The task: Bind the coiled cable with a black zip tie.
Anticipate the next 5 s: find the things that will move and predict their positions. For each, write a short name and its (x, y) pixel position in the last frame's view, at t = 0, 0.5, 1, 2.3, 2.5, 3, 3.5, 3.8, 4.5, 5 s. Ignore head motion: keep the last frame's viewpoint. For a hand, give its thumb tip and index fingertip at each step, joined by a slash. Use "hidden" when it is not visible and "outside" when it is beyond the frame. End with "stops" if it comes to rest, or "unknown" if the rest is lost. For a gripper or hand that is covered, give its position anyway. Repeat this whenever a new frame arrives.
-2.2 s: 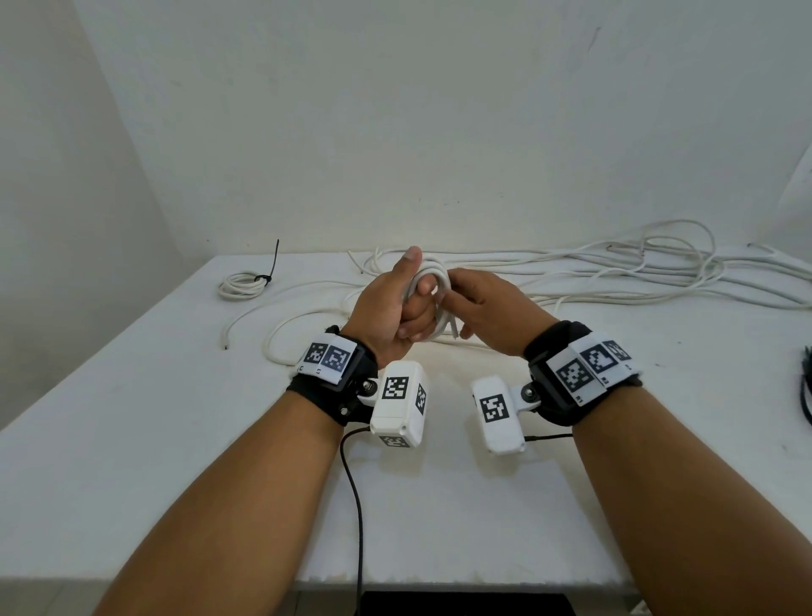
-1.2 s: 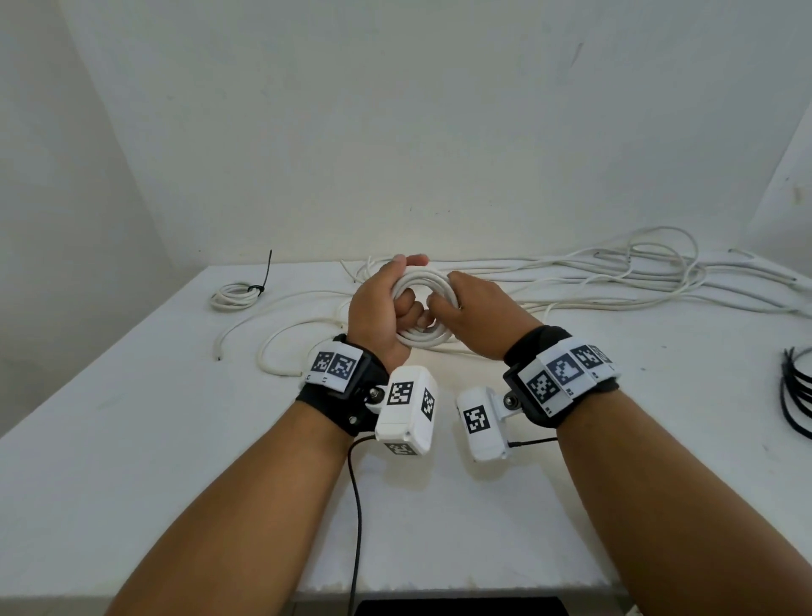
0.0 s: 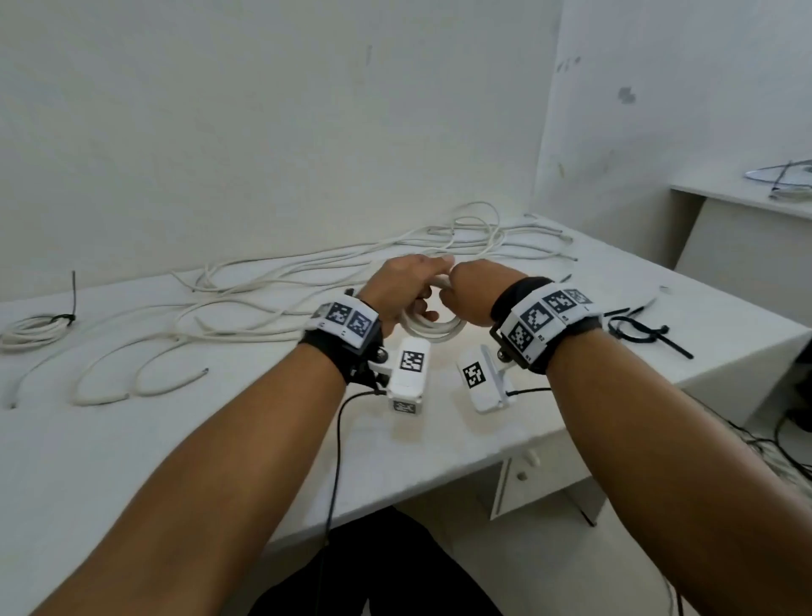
white cable: (433, 311) (457, 321) (443, 313) (282, 323) (271, 320) (274, 326) (284, 331) stops
black zip tie: hidden (550, 297) (516, 300) (285, 297) (260, 301) (259, 301) (288, 288) (287, 297) (296, 291) (291, 291)
left hand: (452, 258)/(448, 279) (451, 280)/(461, 289) (449, 265)/(443, 282) (278, 287)/(279, 290) (259, 281)/(259, 285) (263, 285)/(265, 287) (281, 281)/(285, 289) (277, 286)/(280, 291) (289, 282)/(287, 286) (287, 285)/(289, 287)
right hand: (451, 287)/(464, 300) (535, 317)/(561, 314) (539, 308)/(541, 316) (310, 303)/(289, 287) (294, 335)/(273, 305) (263, 334)/(258, 320) (289, 272)/(285, 284) (282, 293)/(282, 304) (296, 281)/(290, 288) (283, 288)/(285, 294)

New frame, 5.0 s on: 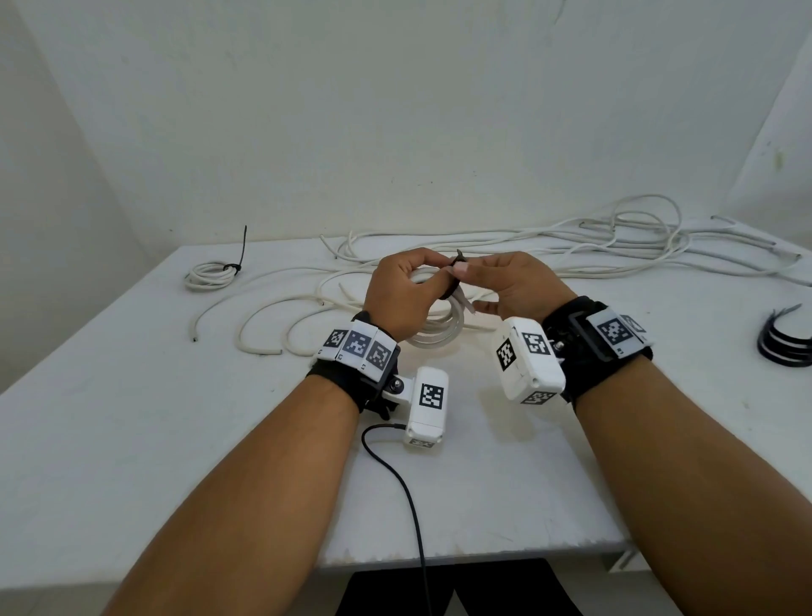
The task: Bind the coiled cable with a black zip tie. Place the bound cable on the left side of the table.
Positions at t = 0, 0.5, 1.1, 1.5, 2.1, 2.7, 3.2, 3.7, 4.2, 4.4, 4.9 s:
white cable: (438, 315) (453, 318) (465, 323) (474, 313) (443, 317) (231, 296) (203, 249) (223, 259) (205, 261) stops
black zip tie: (454, 274) (469, 271) (475, 266) (489, 253) (458, 269) (236, 254) (209, 219) (239, 247) stops
white cable: (284, 269) (284, 269) (284, 269) (284, 269) (284, 269) (284, 269) (284, 269) (284, 269) (284, 269) (279, 268) (325, 226)
left hand: (450, 267)/(453, 270) (455, 260)/(462, 279) (449, 281)/(466, 283) (472, 265)/(482, 274) (443, 246)/(463, 274) (208, 241)/(222, 244) (203, 257)/(185, 229) (221, 262)/(224, 260) (219, 301)/(209, 298) (216, 300)/(215, 303) (302, 226)/(319, 236)
right hand: (449, 270)/(445, 277) (487, 238)/(490, 242) (469, 244)/(473, 268) (489, 230)/(492, 255) (466, 246)/(459, 263) (331, 385)/(374, 349) (316, 404)/(375, 319) (321, 404)/(374, 320) (320, 404)/(372, 319) (320, 396)/(374, 318) (345, 351)/(377, 322)

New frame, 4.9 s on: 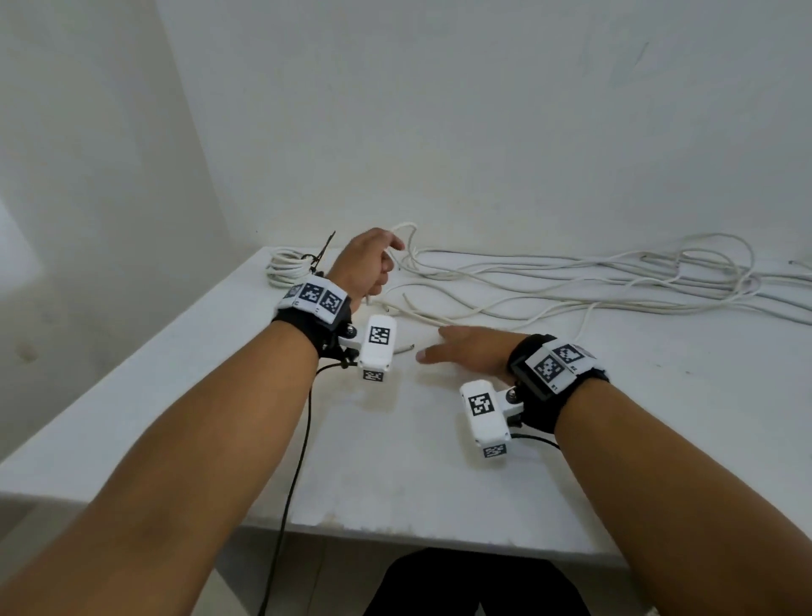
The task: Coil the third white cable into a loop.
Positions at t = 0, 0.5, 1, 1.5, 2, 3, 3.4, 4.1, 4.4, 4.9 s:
white cable: (401, 241) (471, 282) (487, 259) (444, 295) (475, 320) (442, 290) (465, 325) (469, 282) (455, 284) (460, 307)
left hand: (384, 240)/(398, 250) (468, 282)/(481, 310) (461, 273)/(480, 282) (442, 265)/(449, 253) (467, 316)/(480, 334) (445, 271)/(455, 261) (469, 312)/(476, 336) (459, 267)/(498, 269) (445, 264)/(467, 260) (456, 296)/(457, 319)
right hand: (412, 354)/(438, 332) (479, 278)/(474, 284) (507, 260)/(517, 270) (458, 317)/(459, 322) (476, 321)/(497, 318) (457, 351)/(439, 336) (469, 328)/(474, 325) (507, 273)/(491, 293) (462, 317)/(476, 344) (463, 338)/(464, 341)

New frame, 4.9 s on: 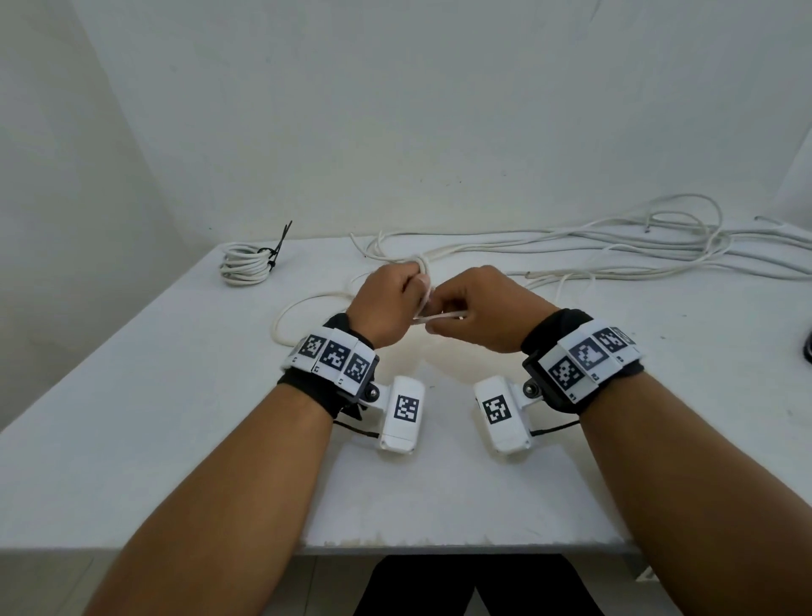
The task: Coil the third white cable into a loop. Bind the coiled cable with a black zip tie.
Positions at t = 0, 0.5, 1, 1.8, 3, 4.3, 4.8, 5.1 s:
white cable: (424, 291) (434, 304) (406, 262) (424, 299) (424, 296) (526, 309) (671, 341) (662, 350)
left hand: (418, 279)/(420, 304) (431, 257)/(455, 312) (396, 242)/(419, 234) (429, 252)/(438, 308) (412, 242)/(418, 260) (541, 259)/(534, 279) (675, 293)/(660, 308) (663, 302)/(644, 316)
right hand: (428, 324)/(430, 327) (452, 268)/(463, 277) (428, 305)/(430, 318) (462, 263)/(461, 264) (425, 282)/(453, 297) (547, 284)/(550, 296) (768, 321)/(796, 346) (786, 363)/outside

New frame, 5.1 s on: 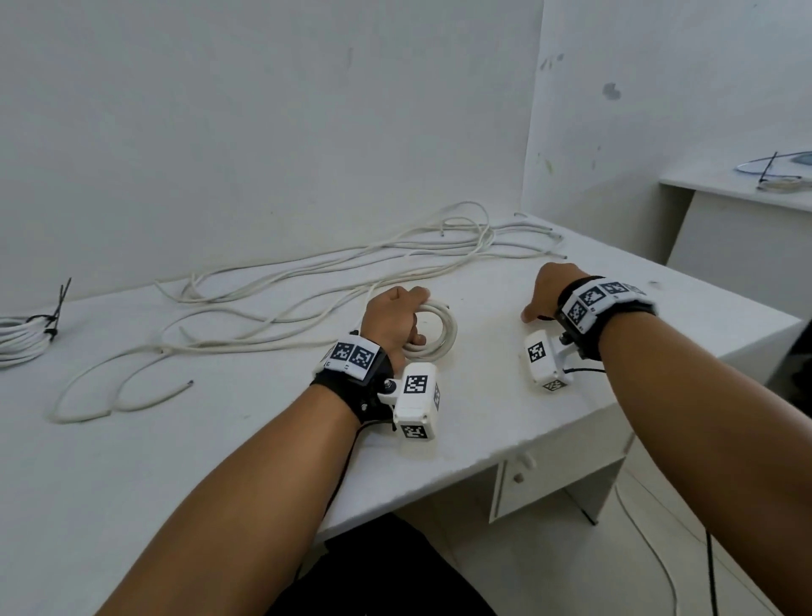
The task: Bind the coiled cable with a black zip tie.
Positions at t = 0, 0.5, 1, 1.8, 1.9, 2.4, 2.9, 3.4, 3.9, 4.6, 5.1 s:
white cable: (430, 331) (422, 320) (328, 318) (276, 335) (264, 332) (264, 333) (264, 333) (266, 335) (266, 334) stops
black zip tie: (546, 318) (510, 281) (392, 285) (273, 293) (254, 289) (245, 296) (256, 296) (262, 301) (269, 301) (271, 302) (281, 297)
left hand: (424, 293)/(410, 308) (418, 282)/(402, 296) (329, 278)/(303, 292) (271, 296)/(271, 303) (253, 296)/(255, 300) (248, 298)/(253, 294) (247, 291)/(251, 299) (249, 298)/(254, 302) (255, 295)/(258, 299) (256, 294)/(261, 296) (266, 290)/(271, 294)
right hand: (519, 320)/(545, 306) (523, 290)/(531, 300) (401, 263)/(397, 264) (290, 312)/(282, 297) (280, 335)/(260, 307) (242, 317)/(246, 316) (254, 300)/(253, 316) (265, 301)/(263, 317) (271, 298)/(268, 308) (274, 296)/(270, 305) (283, 283)/(286, 299)

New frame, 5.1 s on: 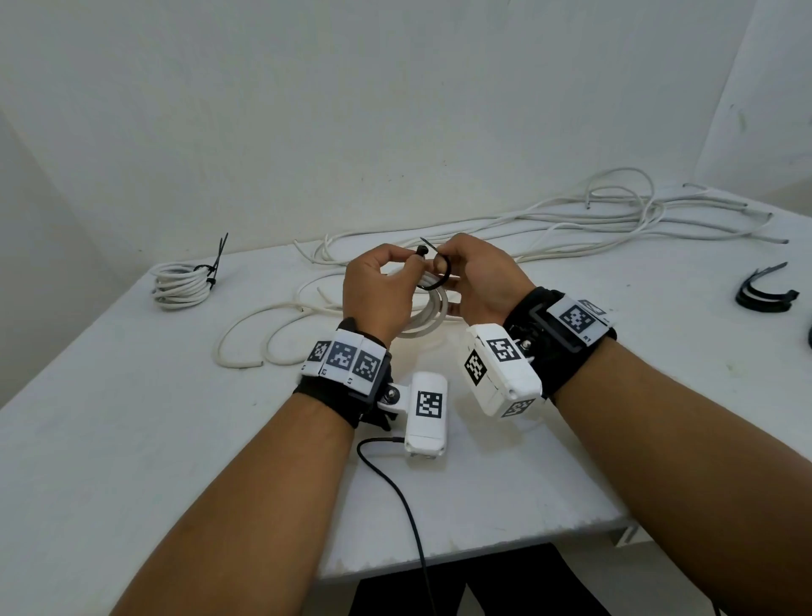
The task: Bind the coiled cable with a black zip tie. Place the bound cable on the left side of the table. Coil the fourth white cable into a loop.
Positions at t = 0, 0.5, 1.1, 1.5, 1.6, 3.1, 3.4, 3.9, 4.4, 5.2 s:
white cable: (421, 305) (418, 303) (409, 297) (427, 312) (432, 311) (182, 284) (166, 255) (179, 271) (163, 264) (163, 264)
black zip tie: (435, 265) (433, 268) (415, 267) (437, 277) (448, 266) (185, 250) (176, 227) (193, 241) stops
white cable: (244, 318) (244, 318) (244, 318) (244, 318) (244, 318) (244, 318) (244, 318) (244, 318) (256, 312) (379, 242)
left hand: (419, 256)/(424, 262) (417, 257)/(423, 263) (407, 255)/(416, 258) (432, 266)/(440, 274) (433, 263)/(443, 280) (206, 295)/(193, 276) (183, 265)/(178, 251) (190, 254)/(191, 250) (236, 323)/(234, 323) (380, 261)/(377, 255)
right hand: (437, 250)/(444, 268) (429, 254)/(442, 272) (412, 255)/(412, 276) (435, 242)/(437, 256) (460, 230)/(458, 233) (301, 415)/(352, 323) (308, 422)/(349, 315) (312, 423)/(349, 318) (312, 418)/(349, 316) (396, 234)/(391, 212)

